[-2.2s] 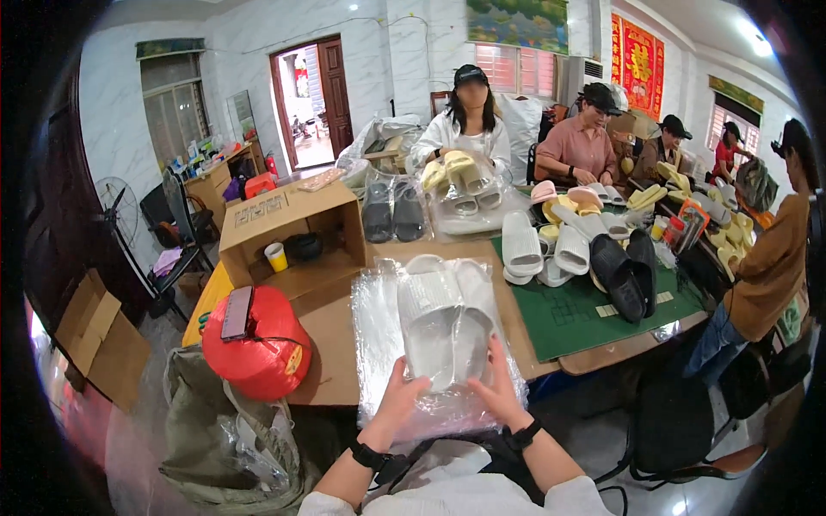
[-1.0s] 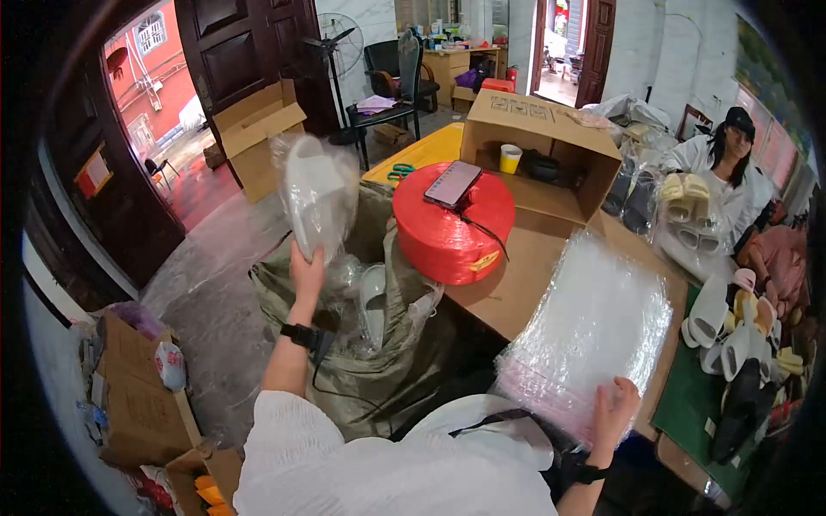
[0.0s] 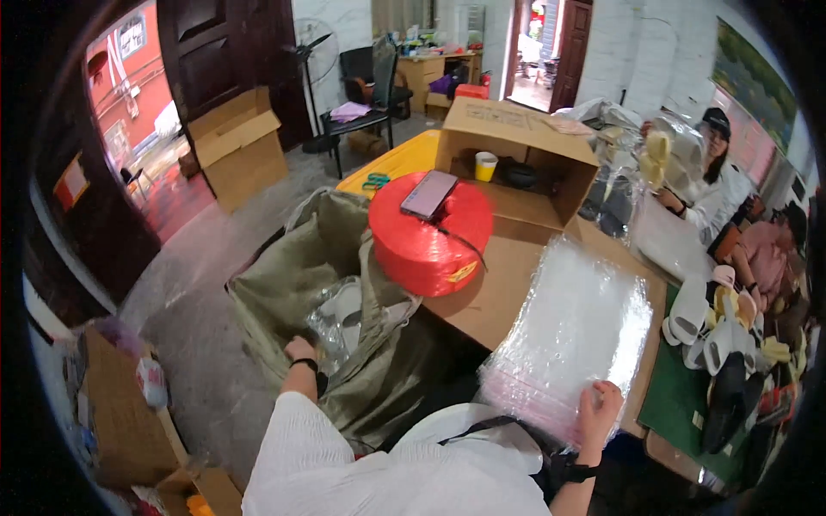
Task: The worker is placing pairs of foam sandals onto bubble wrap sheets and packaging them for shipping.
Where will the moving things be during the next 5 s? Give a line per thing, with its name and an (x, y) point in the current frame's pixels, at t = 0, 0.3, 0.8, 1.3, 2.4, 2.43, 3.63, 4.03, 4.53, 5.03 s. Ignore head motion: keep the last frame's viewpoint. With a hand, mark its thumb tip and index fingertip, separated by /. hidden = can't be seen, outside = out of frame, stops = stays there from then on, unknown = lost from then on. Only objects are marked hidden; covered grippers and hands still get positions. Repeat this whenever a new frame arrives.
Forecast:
pair of black sandals: (727, 400) (727, 400) (727, 400) (727, 400) (712, 359) (705, 355) (583, 341) (591, 341) (598, 357) (622, 391)
left hand: (307, 346)/(299, 341) (319, 334)/(298, 317) (544, 377)/(561, 344) (551, 383)/(565, 356) (553, 385)/(564, 358) (553, 385)/(564, 357) (548, 384)/(554, 362) (550, 386)/(558, 362) (547, 385)/(559, 357) (544, 399)/(566, 361)
right hand: (588, 396)/(598, 389) (585, 397)/(596, 390) (579, 397)/(591, 388) (682, 389)/(692, 386) (748, 351)/(746, 355) (744, 346)/(741, 349) (577, 345)/(598, 341) (597, 331)/(606, 340) (599, 341)/(609, 356) (632, 389)/(630, 404)

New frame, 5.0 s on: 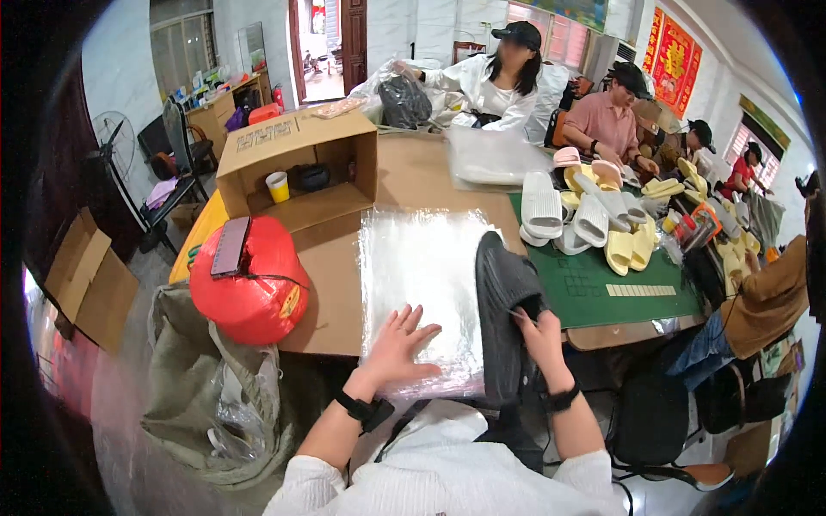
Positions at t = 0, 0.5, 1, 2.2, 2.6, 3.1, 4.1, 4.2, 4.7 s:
pair of black sandals: (508, 316) (557, 347) (467, 385) (461, 299) (450, 283) (450, 288) (448, 280) (448, 280) (437, 283)
clear plastic bag: (426, 299) (426, 299) (439, 283) (454, 296) (453, 294) (448, 302) stops
left hand: (438, 366)/(435, 322) (439, 346)/(436, 322) (438, 310)/(437, 311) (477, 359)/(487, 343) (442, 361)/(453, 346) (406, 361)/(422, 330) (380, 357)/(374, 320) (385, 358)/(370, 316) (359, 346)/(368, 320)
right hand: (516, 310)/(526, 322) (567, 356)/(573, 371) (489, 404)/(500, 388) (455, 330)/(462, 321) (438, 278)/(455, 280) (466, 358)/(474, 318) (438, 399)/(430, 368) (470, 411)/(465, 399) (508, 338)/(507, 339)

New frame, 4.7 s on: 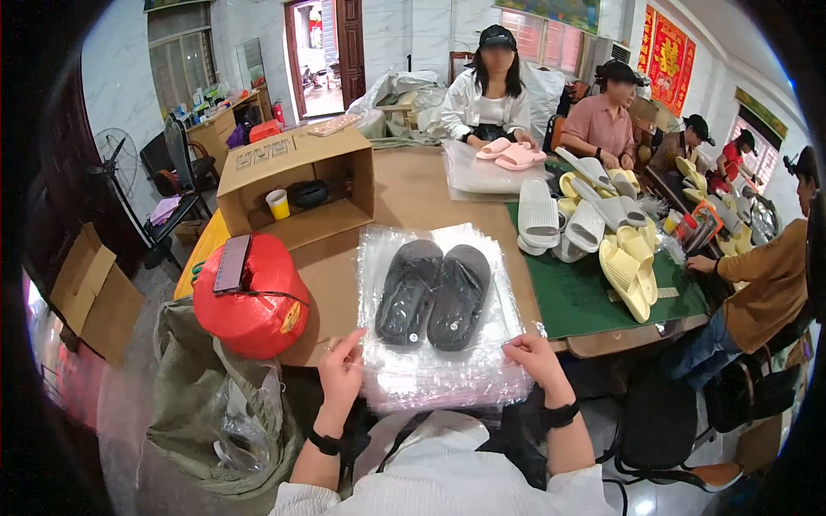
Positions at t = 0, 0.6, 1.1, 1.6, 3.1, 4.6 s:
pair of black sandals: (432, 295) (436, 303) (417, 306) (418, 306) (447, 285) (445, 293)
left hand: (358, 359)/(365, 333) (378, 356)/(374, 365) (346, 327)/(355, 330) (348, 323)/(358, 324) (379, 332)/(381, 330) (418, 331)/(389, 317)
right hand: (505, 347)/(504, 348) (505, 363)/(508, 365) (551, 322)/(550, 317) (503, 364)/(514, 338) (524, 316)/(517, 314) (467, 358)/(477, 327)

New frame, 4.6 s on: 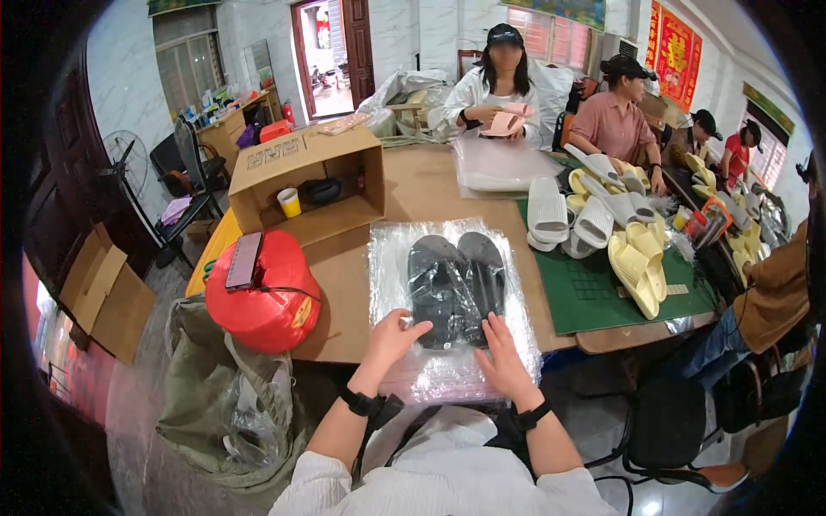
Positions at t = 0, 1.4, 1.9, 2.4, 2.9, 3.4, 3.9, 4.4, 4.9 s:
pair of black sandals: (456, 289) (417, 282) (195, 381) hidden hidden hidden hidden hidden hidden
clear plastic bag: (453, 294) (416, 278) (191, 377) hidden hidden hidden hidden hidden hidden
pair of yellow sandals: (638, 267) (638, 267) (638, 267) (638, 267) (638, 267) (638, 267) (636, 263) (589, 239) (440, 275)
left hand: (428, 327)/(399, 313) (394, 368)/(371, 329) (202, 410)/(183, 400) (252, 420)/(248, 421) (267, 432)/(259, 435) (265, 388)/(264, 400) (445, 359)/(445, 326) stops
right hand: (477, 354)/(487, 323) (473, 373)/(481, 342) (485, 359)/(488, 341) (483, 359)/(487, 342) (472, 367)/(480, 351) (597, 292)/(609, 283) (622, 279)/(628, 282) (617, 222)/(615, 222) (434, 277)/(441, 276)

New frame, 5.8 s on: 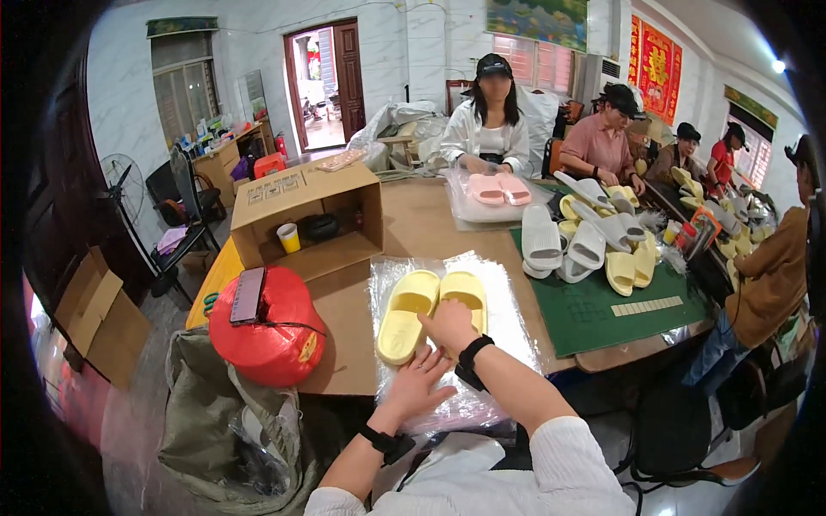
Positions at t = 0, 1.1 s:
pair of yellow sandals: (432, 313) (477, 330)
right hand: (422, 315)/(444, 313) (475, 327)/(484, 330)

